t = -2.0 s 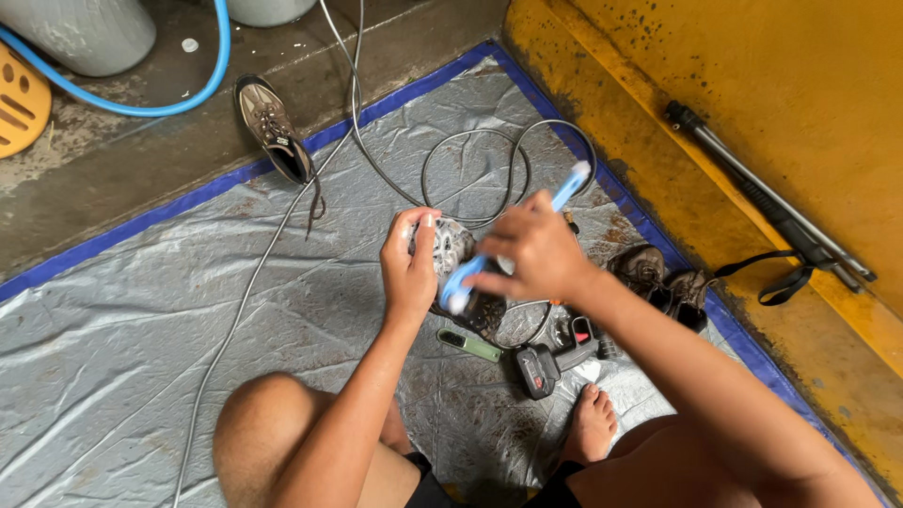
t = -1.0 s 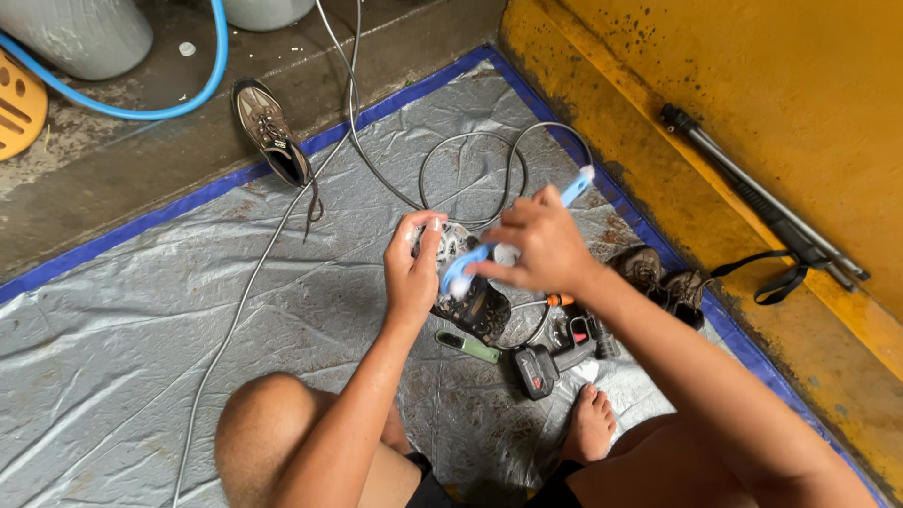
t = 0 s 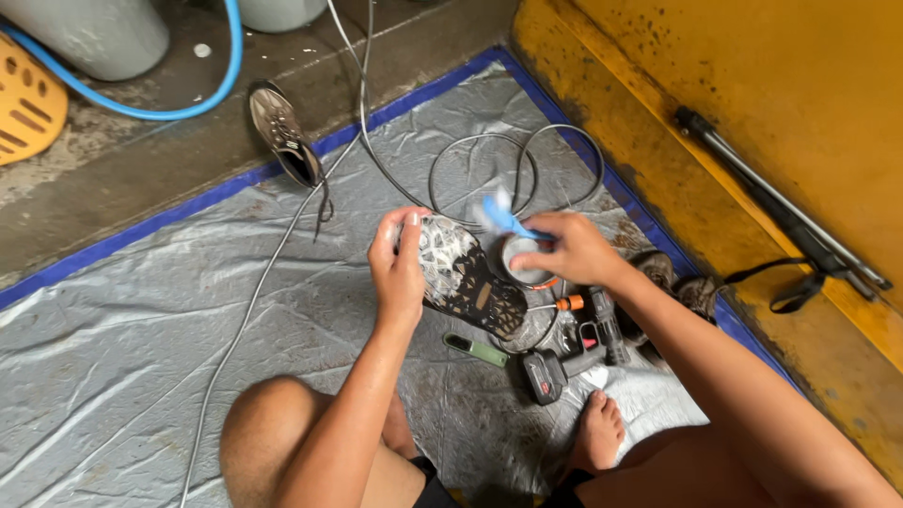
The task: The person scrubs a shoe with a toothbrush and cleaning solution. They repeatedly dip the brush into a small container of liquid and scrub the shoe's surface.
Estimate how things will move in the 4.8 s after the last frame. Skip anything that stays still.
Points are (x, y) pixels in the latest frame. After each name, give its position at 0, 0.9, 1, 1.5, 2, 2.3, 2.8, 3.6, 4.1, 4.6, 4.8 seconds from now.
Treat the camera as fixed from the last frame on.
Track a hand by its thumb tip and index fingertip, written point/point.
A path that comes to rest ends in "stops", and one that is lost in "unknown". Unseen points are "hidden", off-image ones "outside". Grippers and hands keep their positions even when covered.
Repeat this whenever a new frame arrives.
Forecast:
brown hiking shoe with black sole: (466, 282) (486, 299) (485, 298) (479, 276) (481, 226) (476, 226) (462, 232) (466, 265) (461, 274) (453, 271) (454, 269)
blue scrub brush with white bristles: (533, 237) (518, 237) (517, 236) (513, 223) (542, 203) (541, 205) (556, 159) (555, 245) (542, 264) (544, 264) (557, 254)
left hand: (412, 213)/(423, 209) (421, 211)/(439, 210) (419, 209)/(437, 208) (414, 202)/(399, 183) (508, 277)/(419, 193) (499, 278)/(418, 193) (482, 281)/(410, 196) (470, 304)/(431, 210) (467, 312)/(433, 224) (460, 309)/(421, 224) (460, 308)/(419, 226)
right hand: (510, 267)/(521, 243) (494, 266)/(493, 244) (492, 264)/(493, 242) (481, 238)/(494, 223) (507, 202)/(524, 202) (504, 205)/(525, 201) (548, 168)/(547, 161) (536, 258)/(500, 249) (525, 274)/(484, 266) (528, 272)/(486, 256) (539, 261)/(504, 241)

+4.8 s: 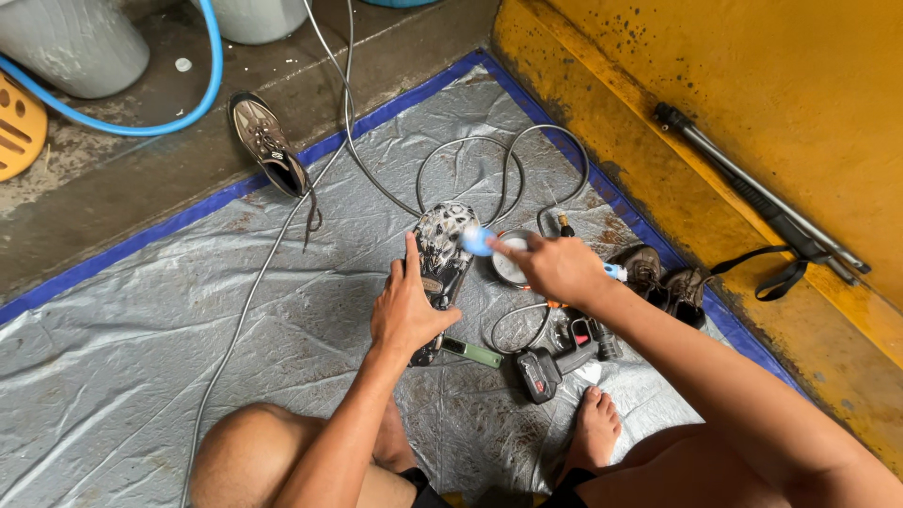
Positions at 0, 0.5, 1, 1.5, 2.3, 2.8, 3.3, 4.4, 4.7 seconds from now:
blue scrub brush with white bristles: (543, 257) (552, 251) (540, 255) (530, 269) (540, 218) (553, 207) (538, 213) (526, 221) (527, 225)
right hand: (526, 265)/(490, 246) (535, 256)/(496, 238) (525, 267)/(491, 250) (515, 281)/(475, 268) (511, 240)/(488, 224) (495, 226)/(531, 221) (484, 246)/(521, 232) (470, 257)/(511, 242) (470, 256)/(510, 243)

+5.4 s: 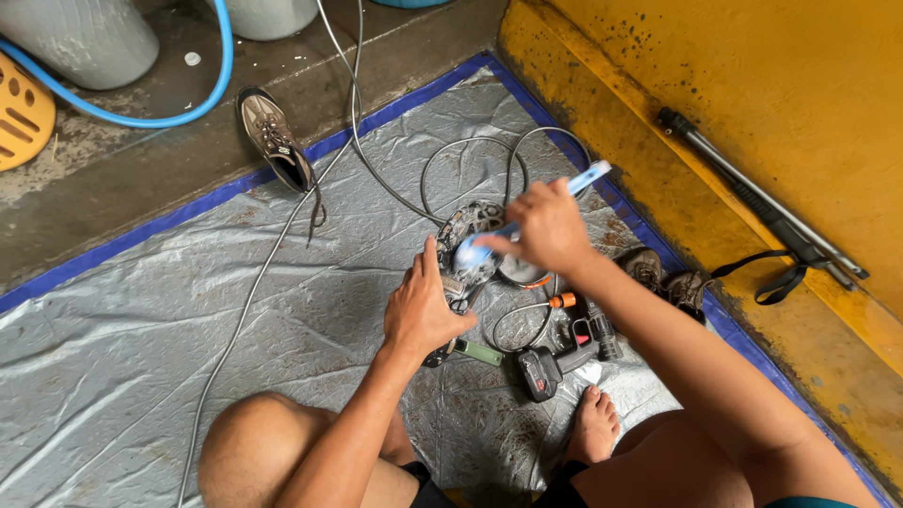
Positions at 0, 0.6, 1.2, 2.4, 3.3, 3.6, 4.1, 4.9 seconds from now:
brown hiking shoe with black sole: (457, 278) (463, 279) (469, 281) (470, 292) stops
blue scrub brush with white bristles: (532, 214) (548, 206) (548, 203) (534, 212) (558, 195) (557, 202) (556, 219) (527, 223)
left hand: (464, 315)/(427, 238) (467, 322)/(432, 242) (474, 326)/(441, 246) (474, 332)/(451, 251) stops
right hand: (478, 244)/(518, 230) (494, 233)/(534, 222) (488, 228)/(529, 215) (478, 241)/(518, 229) (499, 217)/(539, 209) (504, 223)/(541, 213) (507, 249)/(542, 238) (472, 249)/(511, 236)

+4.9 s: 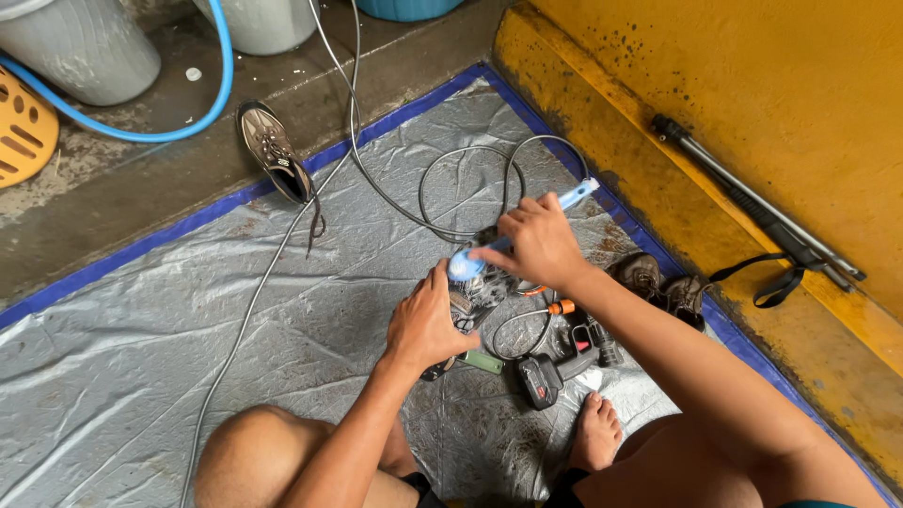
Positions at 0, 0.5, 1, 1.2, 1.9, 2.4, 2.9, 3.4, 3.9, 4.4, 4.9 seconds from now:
brown hiking shoe with black sole: (470, 295) (472, 295) (462, 297) (463, 289) (455, 282) (450, 275) (463, 290) (469, 293) (469, 292) (462, 290) (457, 287)
blue scrub brush with white bristles: (523, 229) (526, 227) (522, 234) (540, 217) (538, 224) (542, 220) (547, 206) (551, 198) (537, 209) stops
left hand: (476, 337)/(446, 261) (474, 335)/(448, 261) (470, 333)/(441, 259) (469, 330)/(439, 257) (467, 319)/(426, 253) (467, 311)/(416, 250) (474, 294)/(432, 264) (471, 301)/(452, 273) (465, 299)/(445, 272) (470, 298)/(447, 272) (467, 301)/(439, 269)
right hand: (469, 256)/(508, 242) (476, 257)/(512, 239) (469, 273)/(506, 253) (484, 247)/(527, 235) (483, 252)/(524, 240) (486, 251)/(524, 237) (494, 223)/(532, 213) (501, 212)/(534, 205) (488, 222)/(520, 213) (492, 219)/(531, 211) (485, 238)/(523, 225)

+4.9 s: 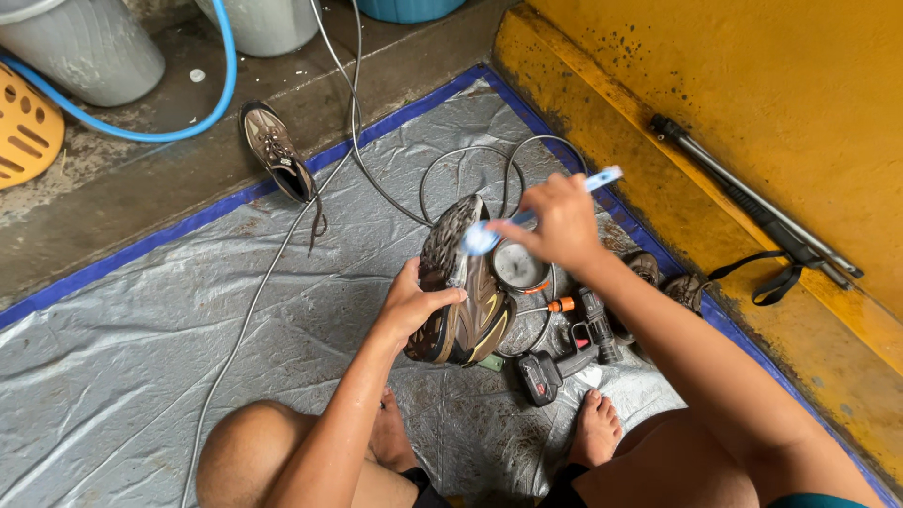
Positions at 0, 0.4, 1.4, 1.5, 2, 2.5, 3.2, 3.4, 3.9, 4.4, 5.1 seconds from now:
brown hiking shoe with black sole: (460, 285) (456, 287) (449, 280) (456, 276) (459, 275) (436, 290) (438, 308) (441, 311) (443, 314) (420, 305) (423, 294)
blue scrub brush with white bristles: (540, 209) (546, 206) (526, 218) (540, 213) (502, 234) (475, 236) (506, 241) (504, 254) (500, 265) (508, 245) (513, 244)
left hand: (470, 298)/(442, 267) (469, 307)/(435, 266) (466, 313)/(420, 247) (469, 314)/(420, 246) (489, 303)/(423, 235) (456, 300)/(402, 217) (453, 302)/(410, 217) (452, 300)/(409, 216) (454, 305)/(412, 217) (445, 301)/(407, 221) (447, 309)/(413, 234)
right hand: (488, 235)/(525, 224) (499, 220)/(536, 210) (474, 239)/(515, 228) (496, 205)/(527, 220) (443, 248)/(468, 240) (469, 231)/(455, 213) (491, 246)/(462, 232) (490, 260)/(454, 257) (486, 274)/(446, 277) (482, 256)/(444, 237) (487, 245)/(468, 221)

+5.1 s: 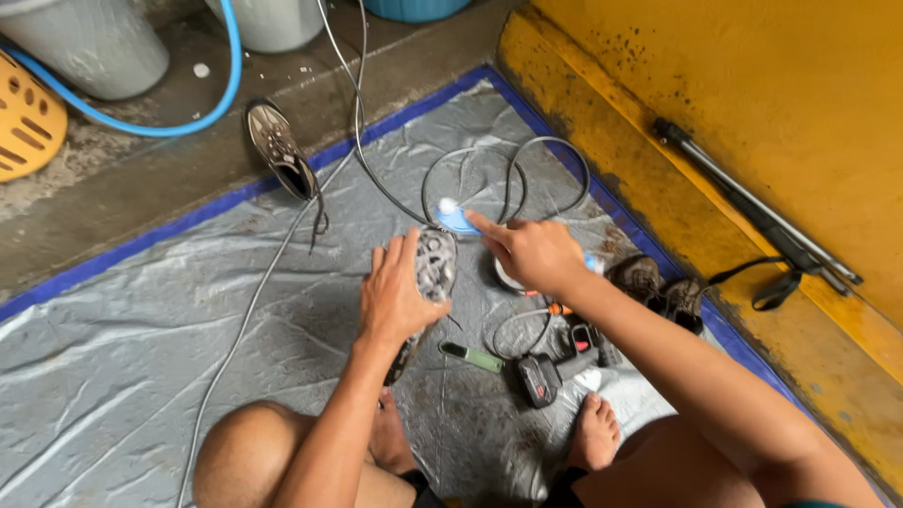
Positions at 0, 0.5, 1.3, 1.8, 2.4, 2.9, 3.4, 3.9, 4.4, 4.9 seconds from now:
brown hiking shoe with black sole: (423, 292) (468, 271) (457, 242) (450, 250) (469, 294) (469, 304) (449, 302) (451, 309) (448, 316) (447, 308)
blue scrub brush with white bristles: (514, 243) (519, 219) (536, 189) (532, 225) (519, 223) (513, 227) (527, 219) (536, 208) (534, 216) (511, 254)
left hand: (448, 308)/(414, 232) (485, 296)/(413, 214) (459, 286)/(439, 242) (457, 293)/(446, 258) (510, 322)/(461, 246) (504, 313)/(448, 257) (445, 250)/(428, 279) (446, 257)/(429, 278) (439, 263)/(427, 292) (436, 254)/(421, 287)
right hand: (488, 244)/(470, 220) (476, 238)/(488, 245) (526, 181)/(521, 168) (481, 220)/(521, 191) (483, 257)/(488, 194) (476, 243)/(485, 202) (506, 217)/(494, 205) (487, 238)/(520, 227) (483, 254)/(524, 232) (471, 310)/(503, 276)

